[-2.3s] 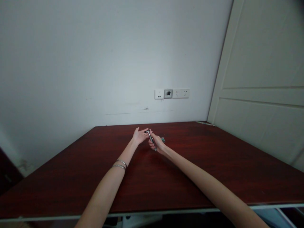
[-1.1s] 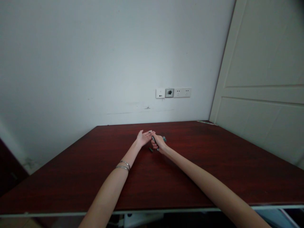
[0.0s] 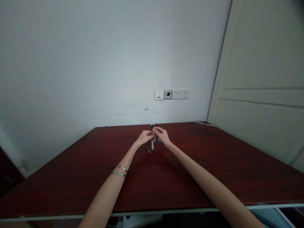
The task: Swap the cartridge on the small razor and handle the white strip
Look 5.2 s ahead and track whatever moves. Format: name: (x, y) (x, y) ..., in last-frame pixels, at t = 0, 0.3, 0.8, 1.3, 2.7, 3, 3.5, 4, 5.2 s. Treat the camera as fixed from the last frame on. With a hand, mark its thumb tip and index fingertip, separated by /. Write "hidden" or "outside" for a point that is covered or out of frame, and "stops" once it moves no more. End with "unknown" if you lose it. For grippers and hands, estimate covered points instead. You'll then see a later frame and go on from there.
white strip-like brush: (152, 144) (152, 144) (157, 133) (162, 121) (162, 128) (157, 127) stops
left hand: (156, 136)/(155, 136) (152, 135)/(152, 135) (154, 136)/(153, 135) (151, 137)/(150, 133) (149, 137)/(151, 134) (149, 138)/(152, 134) (149, 137)/(151, 133) (151, 138)/(153, 133) (155, 139)/(153, 136)
right hand: (154, 129)/(154, 130) (154, 137)/(153, 135) (152, 139)/(153, 137) (165, 127)/(163, 123) (167, 130)/(163, 127) stops

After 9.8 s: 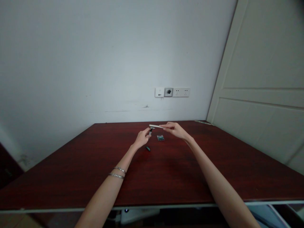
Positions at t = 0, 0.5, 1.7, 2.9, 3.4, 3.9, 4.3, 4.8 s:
white strip-like brush: (157, 127) (158, 126) (159, 130) (155, 127) (158, 124) (156, 126) (163, 122) (161, 123)
right hand: (164, 130)/(159, 126) (165, 129)/(160, 126) (165, 130)/(160, 128) (161, 130)/(157, 126) (162, 128)/(159, 124) (163, 129)/(159, 125) (166, 124)/(164, 123) (163, 125)/(162, 125)

